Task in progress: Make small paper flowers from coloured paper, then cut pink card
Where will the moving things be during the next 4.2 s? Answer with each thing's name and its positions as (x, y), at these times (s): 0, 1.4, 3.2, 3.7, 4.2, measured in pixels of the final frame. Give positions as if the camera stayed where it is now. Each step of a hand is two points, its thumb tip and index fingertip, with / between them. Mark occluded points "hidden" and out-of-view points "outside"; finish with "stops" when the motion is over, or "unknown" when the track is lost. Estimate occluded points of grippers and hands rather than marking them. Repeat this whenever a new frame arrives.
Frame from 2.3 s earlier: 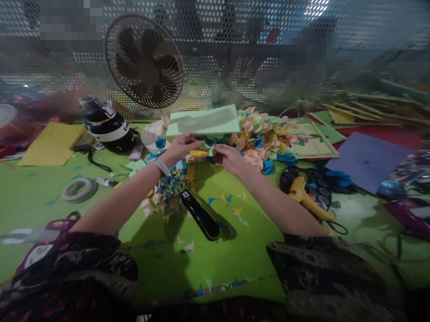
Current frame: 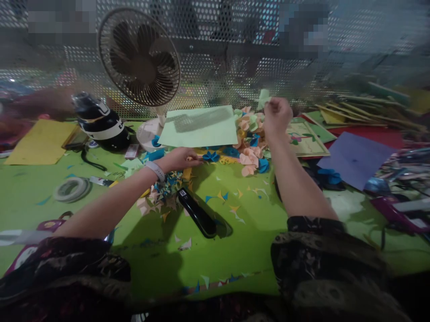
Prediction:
light green paper sheet: (200, 127) (200, 127) (190, 125) stops
left hand: (201, 164)/(199, 164) (192, 151)/(196, 148) (190, 146)/(194, 145) (189, 151)/(196, 149) (186, 146)/(195, 144)
right hand: (265, 106)/(263, 104) (211, 158)/(209, 160) (208, 154)/(204, 148) (211, 150)/(209, 149) (205, 154)/(198, 149)

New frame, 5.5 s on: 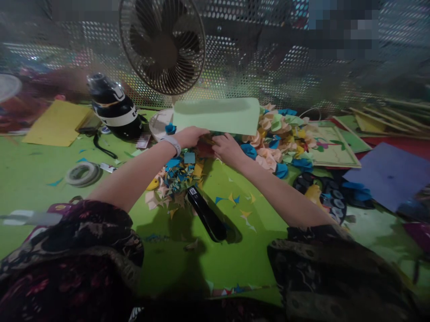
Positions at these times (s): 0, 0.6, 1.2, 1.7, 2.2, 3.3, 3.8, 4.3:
stack of pink card sheets: (206, 150) (206, 150) (218, 150) (245, 128) (340, 69) (188, 88) (183, 92) (180, 93)
light green paper sheet: (216, 116) (216, 116) (218, 118) (245, 120) stops
peach paper flower: (267, 159) (267, 159) (267, 159) (267, 159) (267, 159) (255, 165) (302, 93) hidden
left hand: (198, 139)/(209, 135) (198, 140)/(209, 136) (204, 139)/(202, 142) unknown
right hand: (213, 151)/(211, 149) (214, 149)/(211, 149) (226, 147)/(220, 144) (286, 112)/(270, 100) outside (251, 168)/(252, 161) (288, 97)/(293, 107) (227, 162)/(223, 157)

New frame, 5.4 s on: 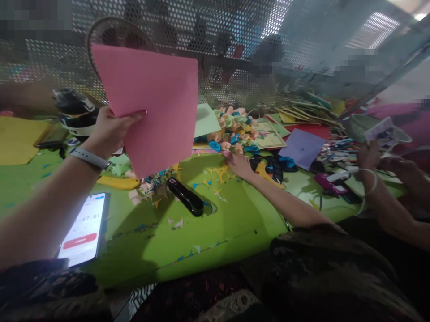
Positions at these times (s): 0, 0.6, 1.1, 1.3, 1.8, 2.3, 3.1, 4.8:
stack of pink card sheets: (156, 107) (154, 104) (152, 100) (143, 95) (137, 90) (151, 87) (144, 92) (147, 82)
small coloured paper scraps: (214, 181) (214, 181) (214, 181) (211, 177) (166, 175) (171, 171) (167, 175) hidden
left hand: (150, 116)/(140, 106) (149, 114)/(139, 102) (146, 111)/(136, 98) (138, 108)/(128, 93) (132, 102)/(121, 89) (141, 96)/(126, 79) (137, 99)/(125, 86) (131, 91)/(119, 78)
right hand: (227, 159)/(230, 153) (242, 131)/(243, 127) (222, 160)/(231, 155) (205, 166)/(215, 159) (161, 164)/(157, 160) (201, 161)/(198, 149) (165, 173)/(173, 172) (177, 159)/(179, 159)

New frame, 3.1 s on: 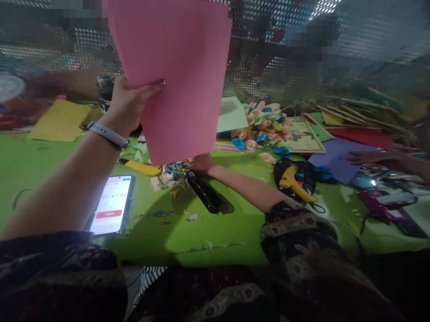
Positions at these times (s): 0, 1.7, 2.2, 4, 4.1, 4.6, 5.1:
stack of pink card sheets: (178, 79) (185, 67) (220, 154) (219, 162) (220, 160) (223, 118) (221, 134)
left hand: (170, 86)/(159, 73) (165, 78)/(155, 63) (207, 135)/(201, 132) (195, 156)/(183, 140) (195, 155)/(182, 139) (198, 153)/(194, 149) (199, 158)/(190, 136)
right hand: (184, 164)/(192, 164) (198, 151)/(199, 152) (251, 140)/(237, 148) (237, 152)/(242, 156) (238, 151)/(243, 154) (243, 112)/(240, 119) (268, 104)/(262, 113)

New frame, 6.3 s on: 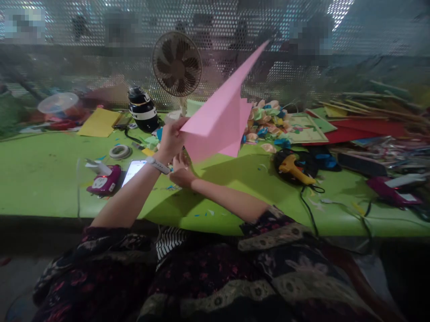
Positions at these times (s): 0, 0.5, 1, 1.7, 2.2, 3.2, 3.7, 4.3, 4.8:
single pink card sheet: (215, 121) (227, 179) (216, 179) (233, 168) (221, 170) (223, 172) (223, 172) (221, 169) (220, 169)
left hand: (191, 127)/(193, 126) (202, 189)/(212, 184) (200, 194)/(196, 199) (211, 172)/(210, 159) (219, 194)/(227, 174) (228, 195)/(229, 173) (228, 195)/(229, 173) (227, 197)/(229, 173) (225, 203)/(232, 175)
right hand: (163, 173)/(174, 154) (251, 179)/(256, 161) (238, 191)/(236, 192) (246, 170)/(246, 169) unknown

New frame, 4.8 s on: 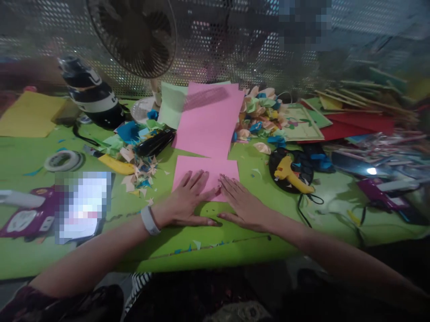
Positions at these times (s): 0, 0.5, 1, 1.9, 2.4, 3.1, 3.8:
black stapler: (155, 142) (155, 142) (155, 142) (155, 142) (155, 142) (152, 144) (151, 128)
single pink card sheet: (206, 178) (205, 179) (202, 180) (198, 173) (198, 175) (199, 179) (199, 179)
left hand: (213, 225)/(221, 187) (205, 232)/(214, 195) (200, 232)/(208, 194) (184, 227)/(196, 194) (165, 231)/(176, 195) (160, 190)/(176, 180) (158, 183)/(166, 166)
right hand: (217, 215)/(216, 181) (210, 216)/(210, 179) (204, 222)/(205, 181) (205, 219)/(203, 180) (225, 221)/(221, 185) (156, 143)/(152, 139) (144, 122)/(146, 122)

